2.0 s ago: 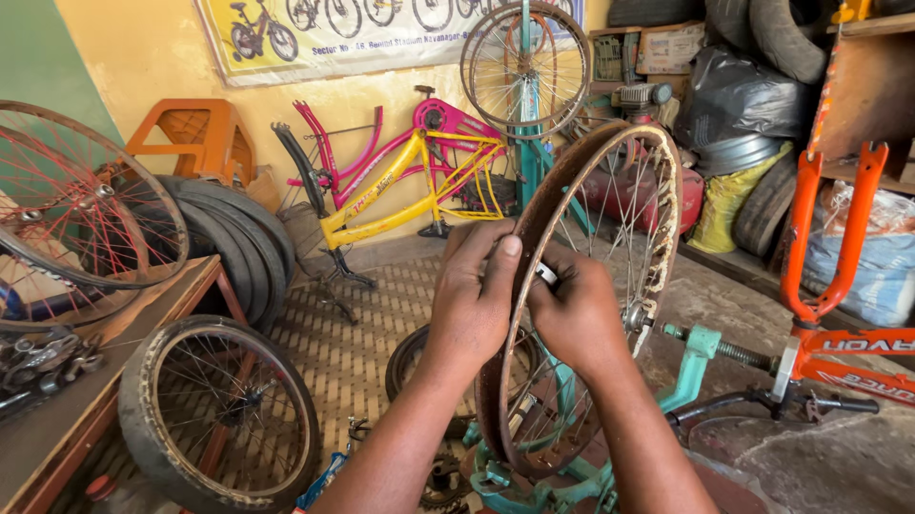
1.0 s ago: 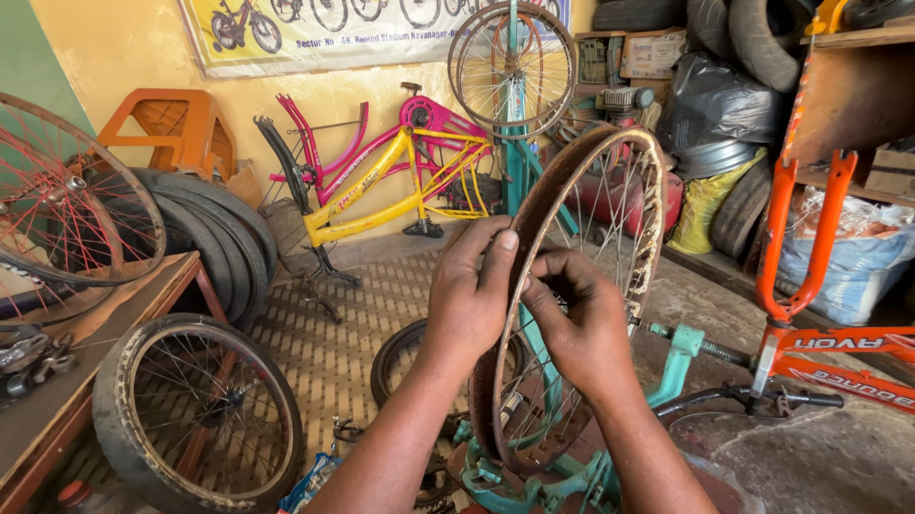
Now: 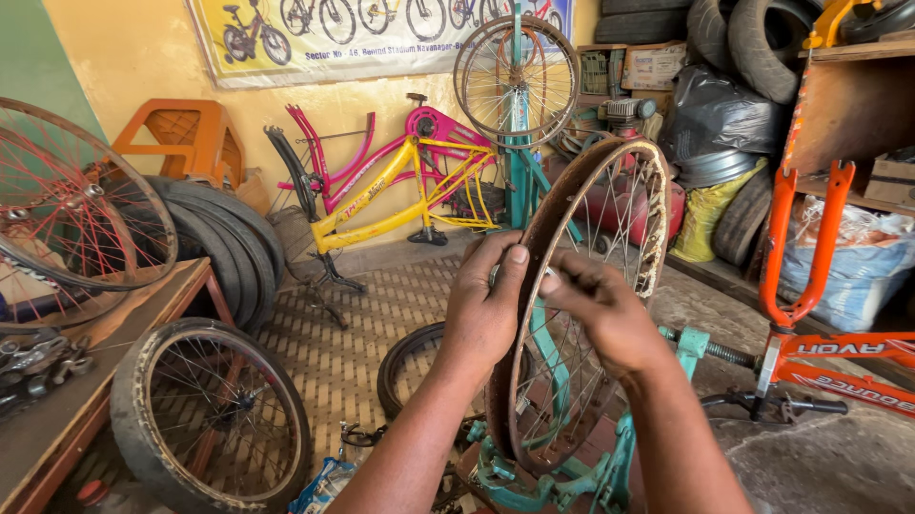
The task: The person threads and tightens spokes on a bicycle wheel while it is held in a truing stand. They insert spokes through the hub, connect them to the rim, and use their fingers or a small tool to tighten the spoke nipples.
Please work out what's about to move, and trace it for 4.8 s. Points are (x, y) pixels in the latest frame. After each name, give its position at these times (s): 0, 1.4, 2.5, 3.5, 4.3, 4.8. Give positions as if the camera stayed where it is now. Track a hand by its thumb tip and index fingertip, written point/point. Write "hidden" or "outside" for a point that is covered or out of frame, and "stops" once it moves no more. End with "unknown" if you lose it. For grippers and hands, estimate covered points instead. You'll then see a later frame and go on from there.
rusty spoked bicycle wheel: (579, 304) (567, 293) (580, 290) (575, 286) (560, 303) (557, 302)
small round metal spoke wrench: (550, 274) (556, 297) (621, 323) hidden hidden hidden
left hand: (519, 249)/(531, 243) (494, 363)/(496, 357) (537, 411)/(536, 417) (531, 381)/(523, 401) (500, 347)/(552, 347) (499, 346)/(550, 341)
right hand: (540, 283)/(530, 261) (559, 304)/(554, 298) (634, 314)/(630, 301) (574, 423)/(575, 409) (549, 425)/(545, 421) (548, 446)/(554, 430)

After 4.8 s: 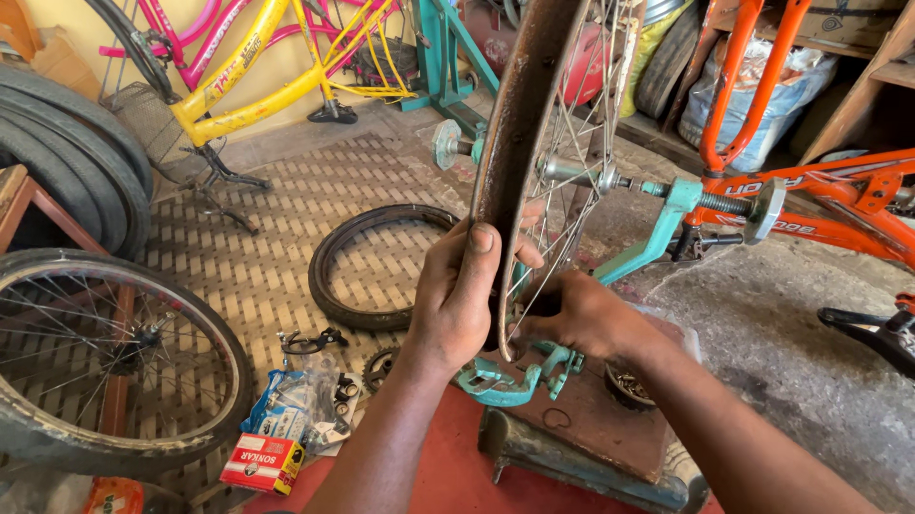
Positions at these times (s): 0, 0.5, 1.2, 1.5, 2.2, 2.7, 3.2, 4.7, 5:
small round metal spoke wrench: hidden hidden hidden hidden hidden hidden hidden (547, 163) (538, 134)
left hand: (483, 229)/(536, 215) (476, 234)/(529, 224) (481, 233)/(531, 229) (480, 237)/(531, 245) (479, 226)/(531, 230) (481, 225)/(528, 227) (483, 224)/(529, 239) (468, 142)/(506, 106) (495, 107)/(528, 96)
right hand: (522, 332)/(523, 314) (522, 322)/(507, 311) (505, 315)/(515, 303) (514, 320)/(522, 323) (523, 317)/(508, 307) (518, 317)/(513, 306) (510, 316)/(500, 311) (515, 183)/(532, 129) (537, 148)/(521, 119)

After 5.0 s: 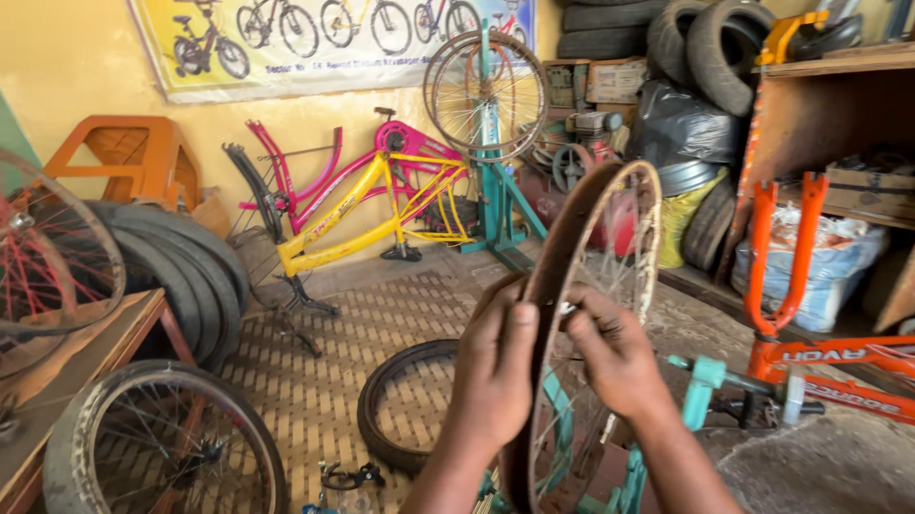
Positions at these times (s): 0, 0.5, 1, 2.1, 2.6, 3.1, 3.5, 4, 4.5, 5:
rusty spoked bicycle wheel: (583, 336) (588, 329) (595, 336) (601, 343) (597, 340) (600, 338) stops
small round metal spoke wrench: (566, 307) (568, 305) (570, 304) (567, 302) (574, 286) (580, 272) (585, 262) (574, 269) (577, 267) (587, 281)
left hand: (523, 303)/(552, 290) (540, 290)/(546, 319) (543, 286)/(549, 294) (537, 276)/(560, 308) (537, 263)/(556, 304) (557, 250)/(571, 264) (564, 256)/(563, 268) (552, 246)/(543, 282) (552, 242)/(569, 271) (543, 258)/(554, 289)
right hand: (564, 319)/(553, 292) (586, 284)/(556, 322) (571, 314)/(589, 302) (558, 311)/(573, 269) (571, 293)/(566, 265) (577, 274)/(567, 256) (574, 279)/(579, 259) (585, 279)/(587, 247) (581, 277)/(572, 254) (611, 288)/(610, 285)

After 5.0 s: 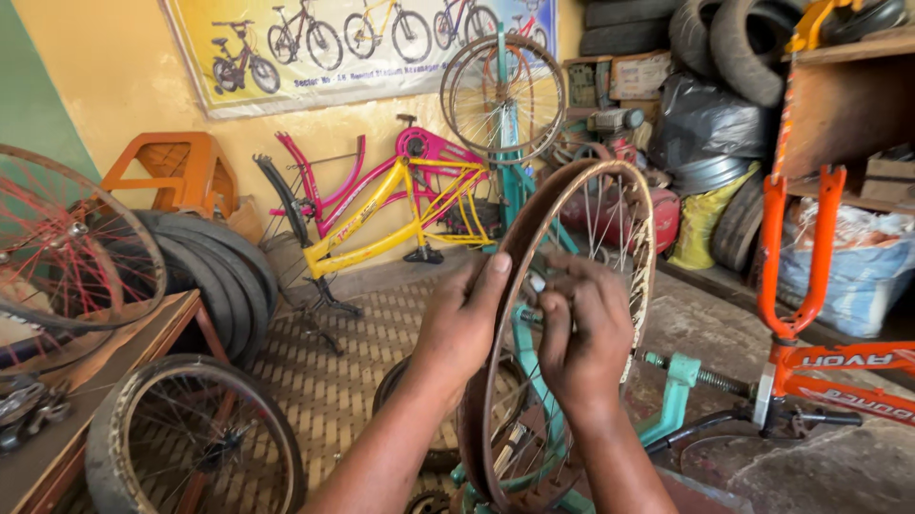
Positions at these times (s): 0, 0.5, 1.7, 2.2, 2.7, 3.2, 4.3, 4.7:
left hand: (499, 262)/(515, 291) (495, 275)/(516, 289) (511, 327)/(514, 317) (538, 324)/(534, 287) (538, 339)/(524, 297) (549, 299)/(560, 300) (534, 288)/(536, 285) (522, 256)/(510, 216)
right hand: (555, 289)/(557, 286) (634, 268)/(598, 271) (538, 340)/(588, 294) (550, 302)/(589, 297) (559, 277)/(590, 294) (565, 340)/(584, 311) (598, 309)/(591, 304) (605, 308)/(593, 290)

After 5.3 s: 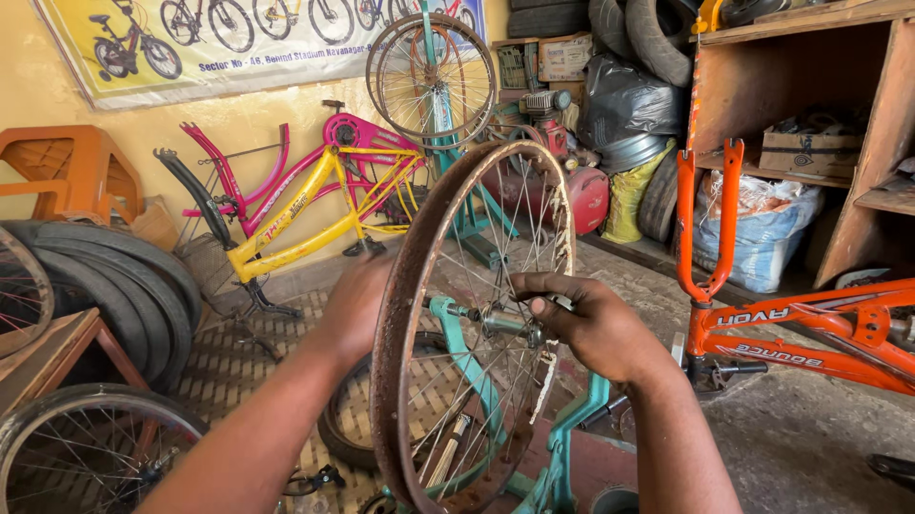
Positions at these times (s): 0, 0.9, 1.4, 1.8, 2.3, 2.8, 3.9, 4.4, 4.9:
rusty spoked bicycle wheel: (475, 331) (466, 334) (475, 323) (476, 326) (475, 329) (474, 328) (449, 336) stops
bundle of silver spokes: (448, 453) (448, 453) (448, 453) (448, 453) (448, 453) (448, 453) hidden (390, 353) (326, 252)
thin dark old spoke: (500, 296) (528, 281) (528, 288) (530, 293) (510, 296) (573, 291) hidden hidden hidden
left hand: (417, 285)/(431, 251) (473, 306)/(477, 286) (468, 302)/(485, 275) (470, 301)/(488, 273) (447, 307)/(454, 291) (441, 307)/(435, 286) (451, 418)/(444, 410) (384, 366)/(393, 359) (325, 330)/(359, 311)
right hand: (532, 306)/(516, 288) (570, 263)/(573, 256) (552, 289)/(549, 281) (548, 292)/(552, 289) (539, 301)/(538, 290) (620, 278)/(614, 277) (678, 218)/(702, 215) (660, 192)/(670, 199) (449, 205)/(461, 185)

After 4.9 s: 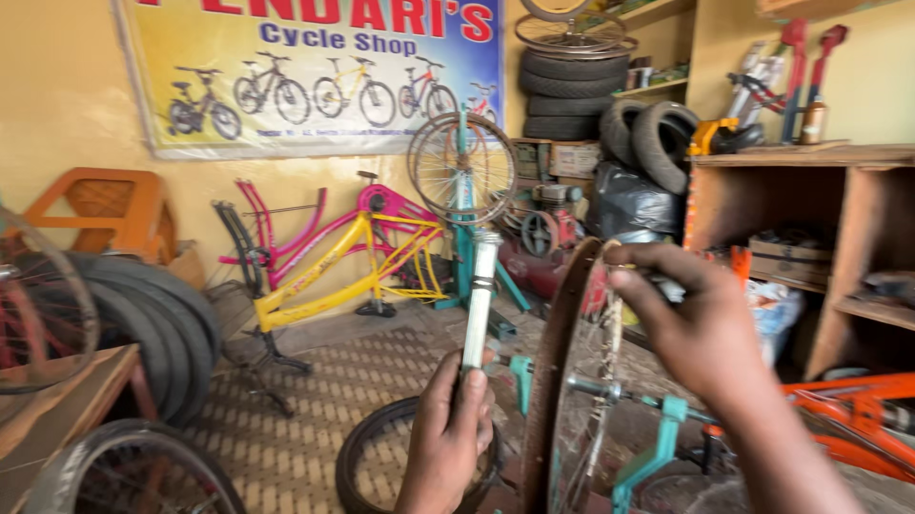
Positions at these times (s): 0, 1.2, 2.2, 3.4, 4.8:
small round metal spoke wrench: hidden hidden (758, 308) (664, 307) hidden
bundle of silver spokes: (479, 307) (475, 500) hidden hidden hidden
thin dark old spoke: hidden hidden hidden (566, 320) (482, 348)
single silver spoke: hidden outside hidden (532, 338) (465, 341)
left hand: (477, 372)/(495, 359) outside outside (450, 385)/(451, 384) (495, 349)/(515, 325)
right hand: (614, 279)/(615, 265) (688, 261)/(688, 259) (691, 282)/(699, 292) (615, 302)/(601, 298) (566, 376)/(574, 378)

